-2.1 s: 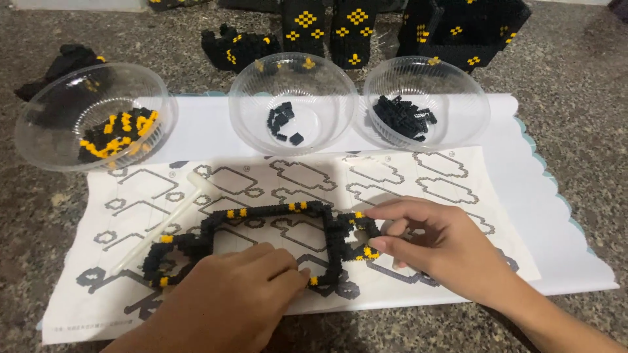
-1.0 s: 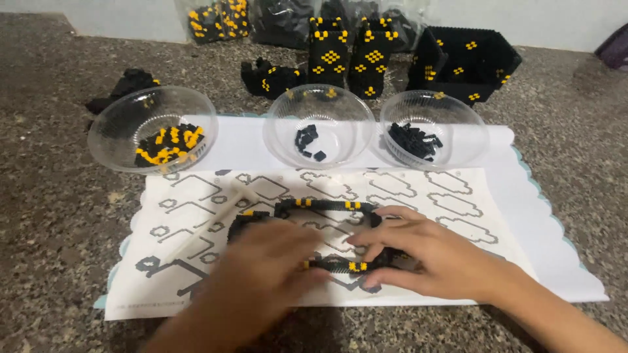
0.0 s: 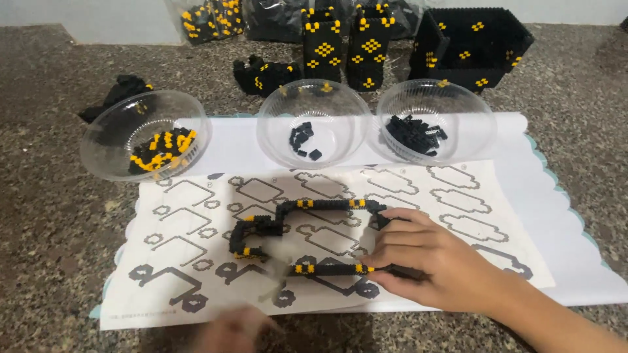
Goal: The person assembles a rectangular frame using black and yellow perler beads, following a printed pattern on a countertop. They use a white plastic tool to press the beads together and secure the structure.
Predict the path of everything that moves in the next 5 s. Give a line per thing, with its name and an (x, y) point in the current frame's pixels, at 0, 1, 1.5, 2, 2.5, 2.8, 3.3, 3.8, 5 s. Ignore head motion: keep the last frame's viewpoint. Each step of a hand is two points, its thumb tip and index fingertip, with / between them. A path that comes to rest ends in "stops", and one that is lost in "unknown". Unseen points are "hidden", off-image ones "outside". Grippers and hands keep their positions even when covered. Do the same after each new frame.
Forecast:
small white plastic hammer: (269, 290) (282, 297) (309, 297) (310, 295) (309, 292) (325, 290) (353, 226) (331, 237) (319, 245)
left hand: (242, 315)/(263, 311) (287, 328)/(301, 327) (292, 334)/(304, 313) (307, 333)/(318, 329) (311, 332)/(322, 325) (313, 325)/(320, 318) (308, 234)/(324, 230) (287, 242)/(310, 227) (285, 235)/(306, 231)
right hand: (371, 279)/(361, 269) (372, 283)/(359, 269) (377, 292)/(359, 271) (433, 259)/(397, 212) (428, 263)/(392, 228) (425, 260)/(393, 234) (417, 251)/(393, 233) (409, 246)/(386, 231) (411, 246)/(385, 230)

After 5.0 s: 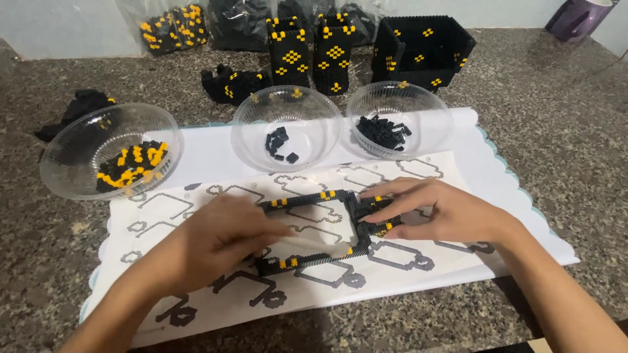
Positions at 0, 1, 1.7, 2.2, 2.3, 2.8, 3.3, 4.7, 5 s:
black and yellow rectangular bead frame: (305, 231) (288, 237) (276, 233) stops
small white plastic hammer: (306, 242) (410, 248) (367, 249) (376, 237) (365, 244) (369, 241) (379, 235) (382, 200) (380, 212)
left hand: (273, 236)/(293, 230) (312, 270)/(298, 262) (309, 261)/(292, 257) stops
right hand: (391, 234)/(366, 222) (419, 274)/(411, 268) (397, 266)/(385, 252) (397, 262)/(382, 242) (393, 267)/(378, 250) (399, 257)/(382, 239) (411, 256)/(392, 240) (406, 230)/(392, 219) (405, 230)/(400, 232)

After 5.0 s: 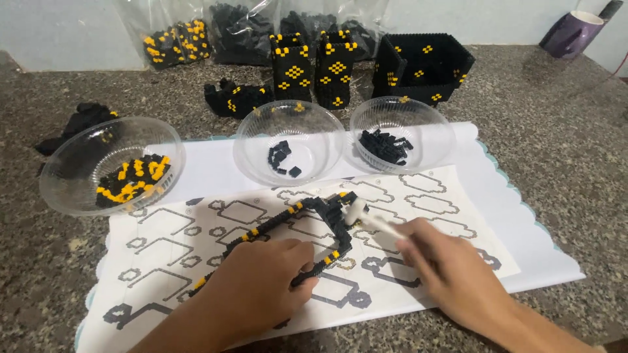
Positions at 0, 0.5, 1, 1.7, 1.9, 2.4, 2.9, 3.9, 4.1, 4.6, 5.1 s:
black and yellow rectangular bead frame: (280, 245) (288, 245) (302, 261) (294, 250) (294, 254) (284, 251) (282, 242) (282, 271) stops
small white plastic hammer: (383, 227) (416, 204) (434, 201) (410, 201) (411, 196) (376, 248) (389, 240) (392, 216) (382, 217) (344, 214) (368, 216)
left hand: (312, 283)/(298, 272) (310, 279)/(294, 277) (288, 248)/(295, 250) (295, 217)/(292, 205) (293, 218)/(286, 221) (315, 273)/(311, 243) (308, 273)/(317, 241) (288, 241)/(297, 228) (287, 245)/(294, 225) (290, 239)/(290, 236) (288, 235)/(284, 237)
right hand: (409, 246)/(403, 247) (433, 229)/(420, 227) (449, 228)/(432, 225) (424, 226)/(400, 220) (423, 221)/(403, 217) (404, 271)/(384, 260) (417, 264)/(396, 251) (414, 237)/(396, 228) (403, 233)/(387, 231) (373, 230)/(353, 207) (393, 239)/(377, 215)

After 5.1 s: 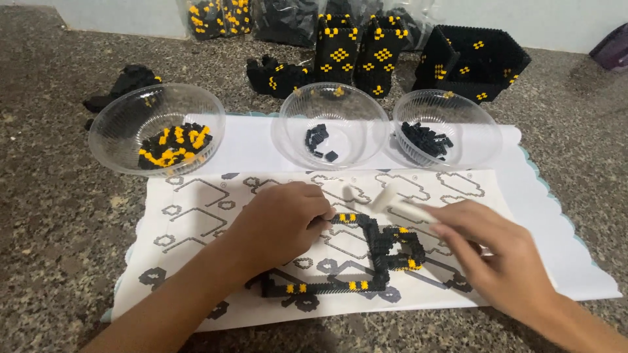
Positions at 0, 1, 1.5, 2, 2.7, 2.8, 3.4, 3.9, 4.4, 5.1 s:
black and yellow rectangular bead frame: (320, 254) (321, 254) (322, 254) (305, 253) (297, 252) stops
small white plastic hammer: (412, 211) (424, 227) (434, 227) (414, 219) (399, 204) (396, 204) (413, 207) (414, 211) (431, 203) (447, 212)
left hand: (325, 220)/(320, 221) (324, 221)/(319, 222) (325, 222)/(319, 223) (307, 221)/(306, 217) (341, 234)/(349, 205) (341, 230)/(349, 210) (347, 218)/(342, 222) (344, 215)/(337, 226) (344, 214)/(341, 219) (343, 216)/(338, 224)
right hand: (437, 237)/(422, 210) (448, 256)/(432, 232) (461, 252)/(447, 229) (454, 232)/(434, 214) (410, 212)/(398, 200) (421, 210)/(411, 205) (433, 214)/(420, 200) (426, 220)/(414, 206) (445, 210)/(433, 198) (462, 214)/(444, 206)

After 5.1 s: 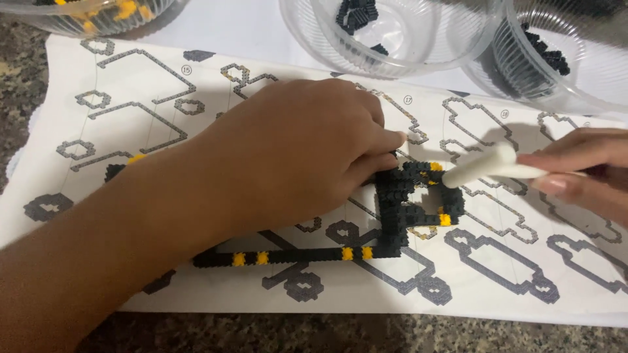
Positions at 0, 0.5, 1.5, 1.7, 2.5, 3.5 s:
small white plastic hammer: (525, 172) (539, 182) (523, 203) (536, 216) (516, 205) (544, 221)
left hand: (385, 156)/(370, 166) (385, 159)/(361, 172) (387, 160)/(399, 145) (385, 160)/(400, 145) (387, 161)/(399, 146) (389, 163)/(398, 153)
right hand: (550, 178)/(522, 162) (551, 187)/(520, 171) (563, 213)/(523, 213) (578, 220)/(542, 205) (538, 213)/(530, 234) (571, 222)/(532, 194)

